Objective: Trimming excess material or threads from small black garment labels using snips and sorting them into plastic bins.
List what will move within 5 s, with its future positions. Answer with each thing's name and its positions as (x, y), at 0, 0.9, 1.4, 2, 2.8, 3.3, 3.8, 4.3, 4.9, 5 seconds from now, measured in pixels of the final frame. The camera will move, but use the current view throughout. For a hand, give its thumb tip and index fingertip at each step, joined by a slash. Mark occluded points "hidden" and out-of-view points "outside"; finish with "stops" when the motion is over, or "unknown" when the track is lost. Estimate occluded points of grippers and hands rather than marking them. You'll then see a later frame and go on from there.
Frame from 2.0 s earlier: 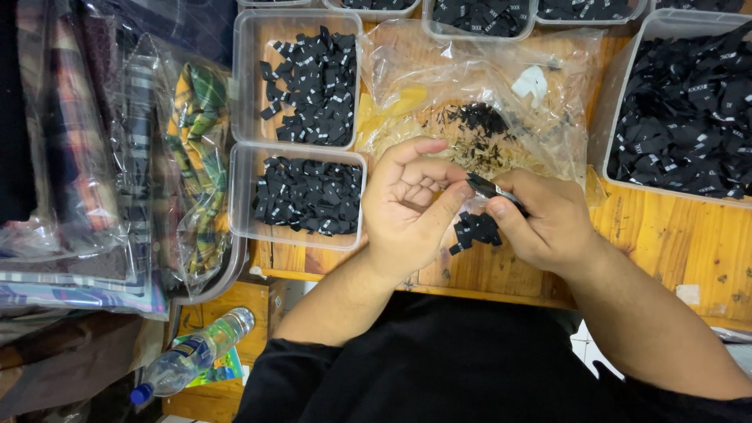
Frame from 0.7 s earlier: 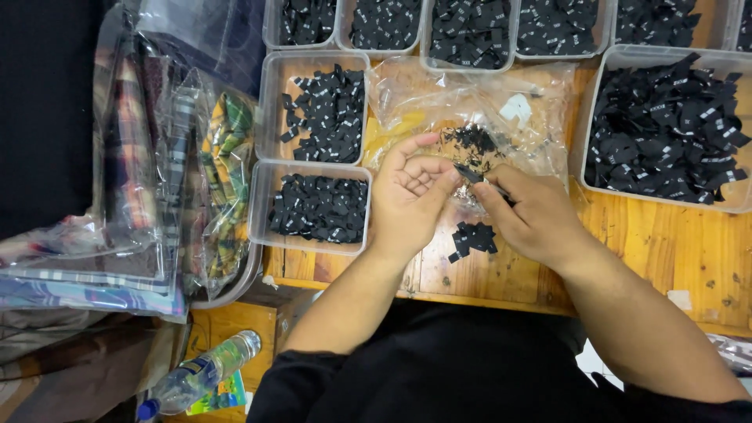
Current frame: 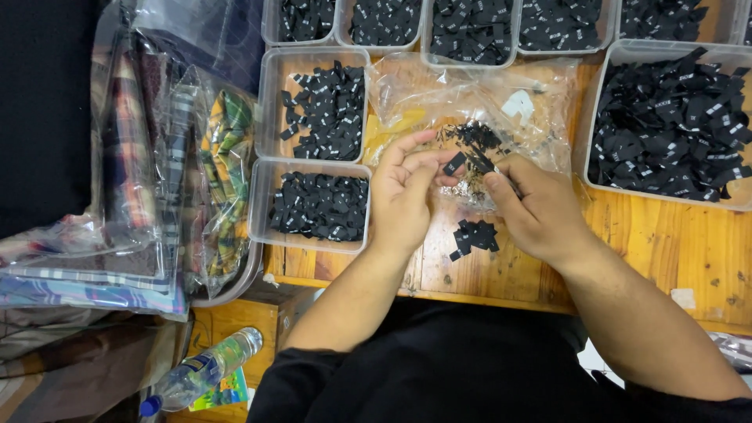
metal thread snips: (491, 169) (495, 167) (493, 167) (488, 169) (484, 180) stops
left hand: (431, 159)/(432, 130) (452, 162)/(457, 147) (448, 166)/(447, 155) (453, 168)/(451, 152) (449, 169)/(452, 157) (454, 175)/(456, 165) stops
right hand: (496, 170)/(490, 186) (498, 174)/(489, 184) (497, 172)/(488, 180) (496, 175)/(485, 181) (485, 184)/(479, 189) stops

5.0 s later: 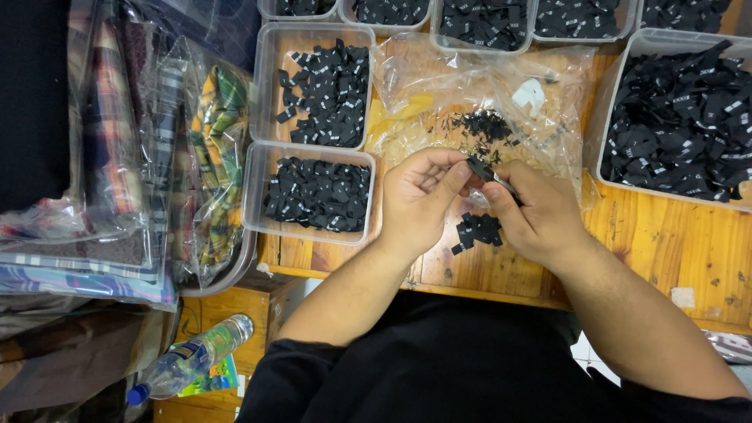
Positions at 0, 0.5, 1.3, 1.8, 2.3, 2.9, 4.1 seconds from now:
left hand: (464, 167)/(467, 156) (465, 170)/(468, 159) (470, 172)/(474, 164) (471, 168)/(472, 160) (470, 169)/(471, 160) (456, 161)/(469, 153) (446, 164)/(466, 145)
right hand: (491, 182)/(489, 186) (493, 182)/(490, 187) (493, 185)/(491, 193) (497, 181)/(491, 191) (493, 183)/(490, 193) (508, 173)/(496, 184) (508, 168)/(496, 178)

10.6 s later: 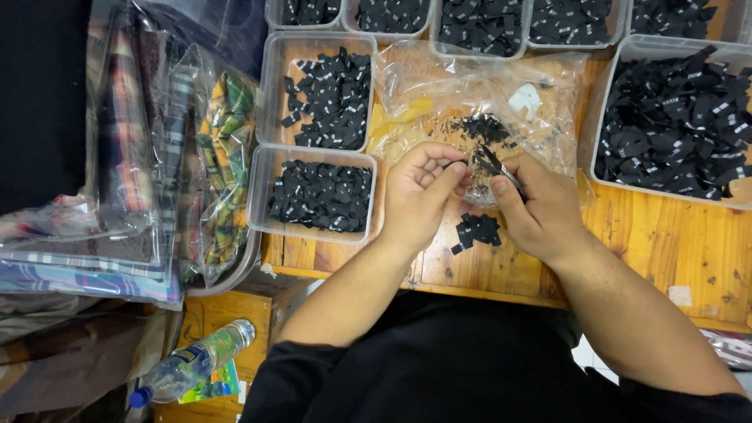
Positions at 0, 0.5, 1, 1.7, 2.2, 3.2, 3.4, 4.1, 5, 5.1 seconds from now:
metal thread snips: (498, 168) (539, 156) (534, 159) (529, 161) (525, 162) (537, 171) (536, 169) (532, 167) (537, 174) (538, 174)
left hand: (462, 162)/(463, 152) (458, 161)/(459, 151) (461, 166)/(460, 149) (468, 180)/(474, 156) (394, 3)/outside (373, 53)/(355, 2) (378, 50)/(360, 9) (379, 65)/(357, 18) (439, 241)/(442, 218) (457, 241)/(466, 221)
right hand: (498, 176)/(493, 181) (546, 166)/(521, 179) (542, 168)/(518, 180) (538, 170)/(517, 183) (533, 179)/(518, 183) (545, 187)/(521, 189) (544, 188)/(522, 188) (541, 187)/(521, 189) (545, 196)/(523, 191) (546, 193)/(525, 190)

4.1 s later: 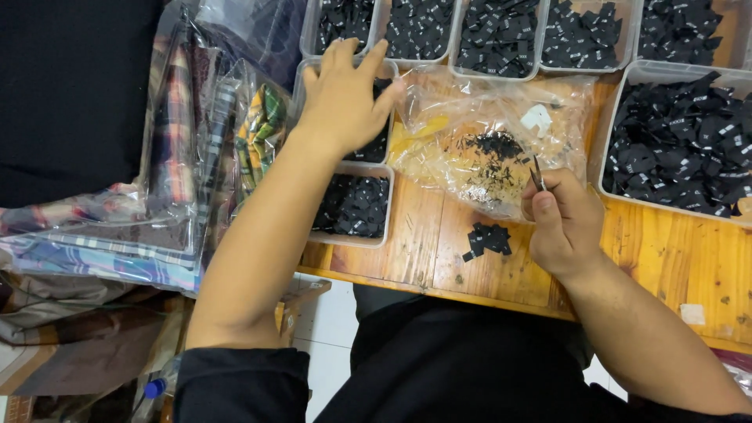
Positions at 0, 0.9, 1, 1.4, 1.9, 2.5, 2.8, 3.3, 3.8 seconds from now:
metal thread snips: (537, 177) (541, 183) (542, 183) (535, 189) (536, 187) (525, 189) (525, 185) (520, 183) (506, 186)
small black garment label: (469, 256) (469, 256) (469, 256) (469, 256) (477, 253) (482, 184) (489, 189) (488, 186) (481, 186)
left hand: (399, 82)/(381, 42) (447, 241)/(451, 221) (465, 245)/(474, 226) (473, 265)/(475, 236) (470, 259)/(485, 244) (476, 186)/(461, 165) (489, 188)/(482, 179) (483, 190)/(487, 180) (472, 185)/(473, 176)
right hand: (545, 194)/(527, 198) (547, 202)/(529, 199) (548, 200)/(530, 199) (540, 208)/(524, 203) (540, 207)/(522, 204) (506, 186)/(503, 178) (502, 190)/(501, 181) (495, 184)/(493, 179) (491, 185)/(485, 180)

